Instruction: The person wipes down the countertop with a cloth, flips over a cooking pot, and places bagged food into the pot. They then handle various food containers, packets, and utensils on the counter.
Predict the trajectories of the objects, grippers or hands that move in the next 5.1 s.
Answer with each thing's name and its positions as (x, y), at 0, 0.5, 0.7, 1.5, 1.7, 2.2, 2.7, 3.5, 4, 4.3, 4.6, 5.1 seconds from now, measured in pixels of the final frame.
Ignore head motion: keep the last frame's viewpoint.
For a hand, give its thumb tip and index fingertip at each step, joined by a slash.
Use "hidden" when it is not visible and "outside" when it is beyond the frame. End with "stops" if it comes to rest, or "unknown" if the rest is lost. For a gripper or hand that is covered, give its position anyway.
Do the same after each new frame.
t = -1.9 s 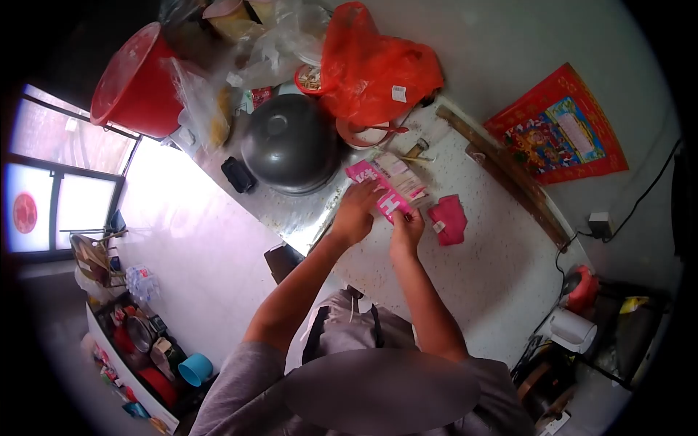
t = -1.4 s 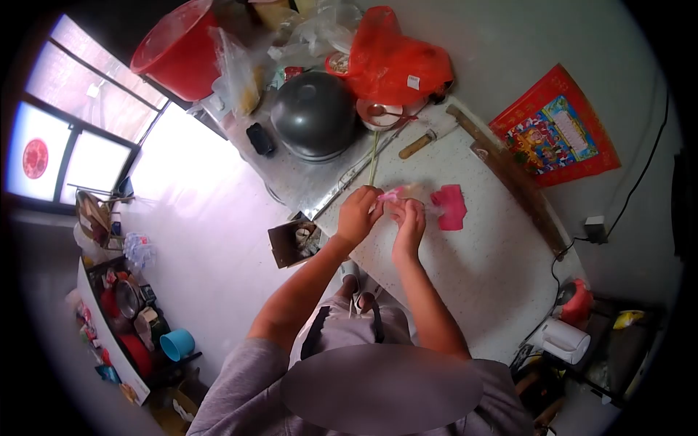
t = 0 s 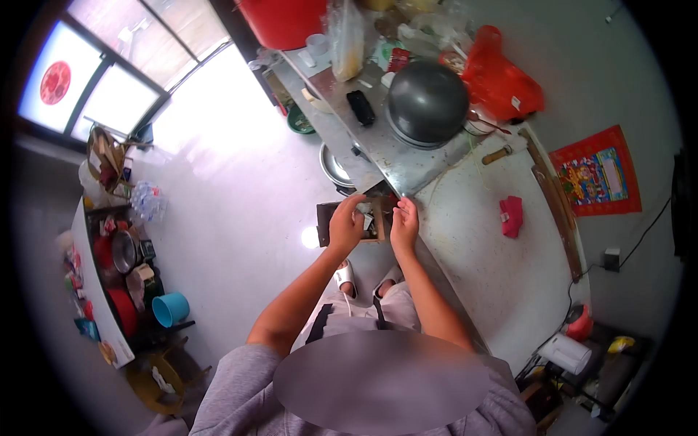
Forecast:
thin green vegetable stalks: (469, 150) (481, 157) (475, 154) (462, 159) (465, 157) (470, 162) (454, 155) (383, 215) hidden hidden hidden hidden
left hand: (358, 214)/(362, 197) (439, 186)/(439, 172) (438, 181)/(437, 169) (444, 181)/(443, 175) (453, 174)/(449, 166) (469, 159)/(461, 160) (449, 169)/(442, 170) (350, 229)/(349, 224) (347, 230)/(344, 219) (373, 220)/(371, 207) (402, 199)/(402, 185) (461, 203)/(470, 178)
right hand: (397, 209)/(401, 198) (476, 180)/(483, 172) (468, 174)/(473, 169) (450, 169)/(449, 178) (453, 169)/(447, 171) (470, 167)/(466, 162) (479, 149)/(479, 145) (374, 213)/(377, 207) (374, 229)/(382, 223) (390, 216)/(394, 208) (412, 194)/(414, 188) (505, 208)/(518, 196)

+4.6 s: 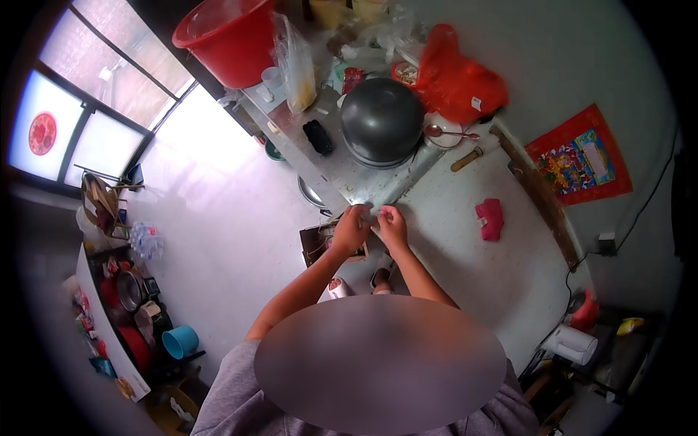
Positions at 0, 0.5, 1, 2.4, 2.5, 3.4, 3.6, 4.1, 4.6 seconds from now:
pink cleaning cloth: (490, 219) (489, 211) (471, 232) (433, 274) (447, 294) (479, 315) (488, 318) (466, 321) (464, 313)
left hand: (366, 222)/(365, 209) (430, 217)/(436, 190) (436, 235)/(447, 209) (411, 264)/(429, 250) (412, 267)/(431, 253) (438, 291)/(451, 281) (442, 293)/(455, 282) (444, 304)/(462, 282) (443, 302)/(460, 282)
right hand: (378, 215)/(380, 208) (481, 213)/(494, 198) (460, 238)/(477, 223) (424, 284)/(441, 272) (444, 302)/(458, 291) (477, 321)/(479, 317) (480, 321)/(487, 311) (455, 315)/(471, 310) (449, 311)/(463, 302)

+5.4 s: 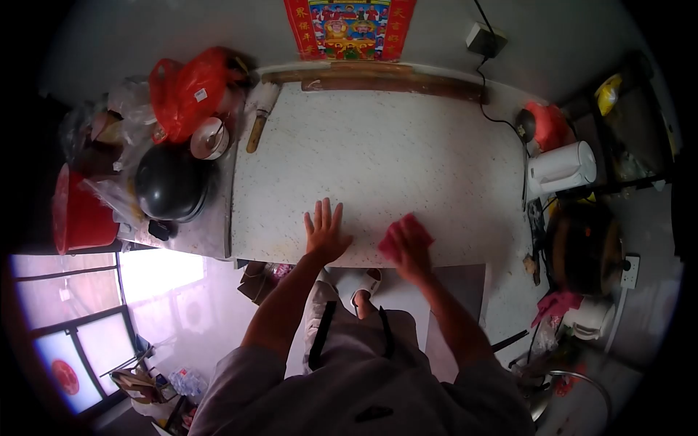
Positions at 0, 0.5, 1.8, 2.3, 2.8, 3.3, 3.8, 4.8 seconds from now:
pink cleaning cloth: (405, 239) (407, 206) (389, 246) (377, 252) (355, 229) (342, 211) (360, 216) (389, 130)
right hand: (389, 253)/(394, 228) (388, 211)/(402, 189) (370, 251)/(373, 229) (354, 260)/(357, 238) (333, 234)/(335, 213) (322, 221)/(321, 197) (341, 226)/(342, 203) (362, 135)/(370, 117)

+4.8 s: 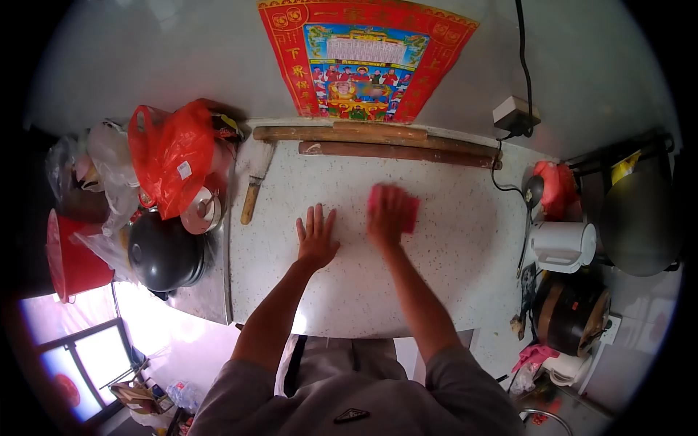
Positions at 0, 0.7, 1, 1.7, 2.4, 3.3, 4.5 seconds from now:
pink cleaning cloth: (394, 208) (383, 215) (370, 247) (336, 189) (335, 237) (356, 316) (372, 324)
right hand: (365, 212)/(374, 192) (365, 223)/(365, 204) (350, 256)/(351, 235) (314, 191)/(314, 170) (315, 250)/(308, 232) (339, 333)/(334, 320) (351, 335)/(352, 322)

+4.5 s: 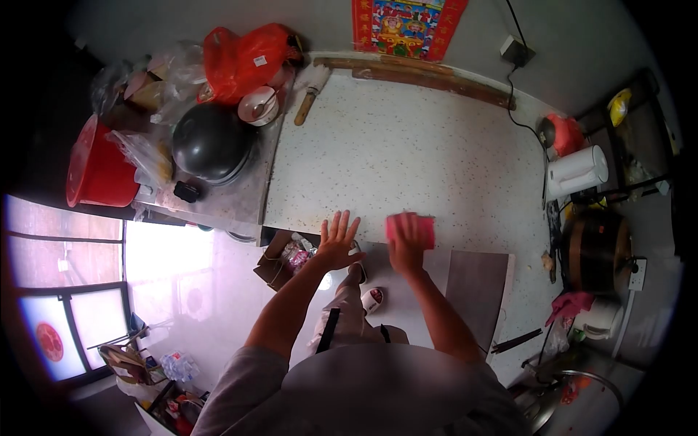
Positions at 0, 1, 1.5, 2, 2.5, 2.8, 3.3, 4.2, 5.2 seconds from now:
pink cleaning cloth: (411, 231) (434, 227) (441, 225) stops
white bowl with metal spoon: (258, 107) (258, 107) (258, 107) (258, 107) (277, 115) (332, 127) (362, 127) stops
red plastic bag: (246, 63) (246, 63) (246, 63) (246, 63) (246, 63) (246, 63) (246, 63) (275, 93) (302, 193)
right hand: (390, 239)/(394, 219) (419, 236)/(423, 214) (393, 207)/(399, 186) (272, 117)/(286, 111) (290, 126)/(299, 116) (344, 141)/(353, 132) (371, 143)/(380, 135) (281, 105)/(290, 98) (301, 200)/(298, 189)

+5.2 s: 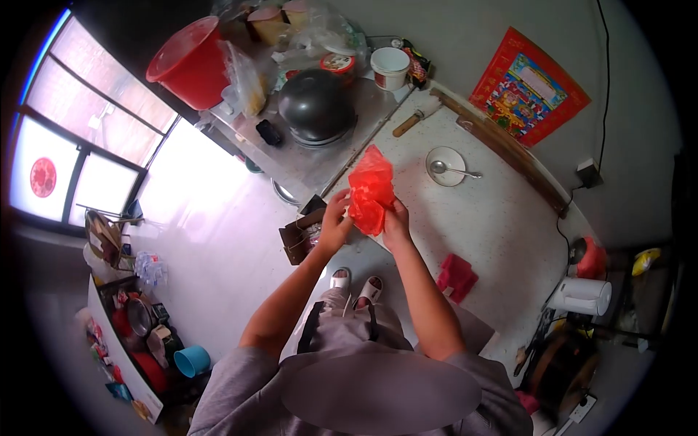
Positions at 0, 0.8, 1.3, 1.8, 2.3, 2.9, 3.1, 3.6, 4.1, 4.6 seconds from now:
red plastic bag: (371, 193) (322, 220) (318, 227) (315, 234) stops
dark metal cooking pot: (316, 107) (316, 107) (316, 107) (316, 107) (316, 107) (316, 107) (318, 107) (321, 108) (331, 112) (332, 112)
left hand: (351, 217)/(355, 200) (273, 217)/(274, 196) (303, 237)/(305, 225) (291, 237)/(290, 225) (268, 205)/(264, 184) (288, 127)/(276, 115) (286, 114)/(281, 106) (287, 113)/(285, 108) (289, 118)/(294, 116) (288, 108)/(298, 111)
right hand: (376, 200)/(377, 190) (310, 217)/(311, 210) (308, 231)/(310, 217) (312, 230)/(310, 218) (297, 199)/(307, 186) (334, 114)/(354, 116) (340, 106)/(355, 114) (345, 105)/(360, 116) (357, 108)/(371, 119) (353, 112)/(371, 112)

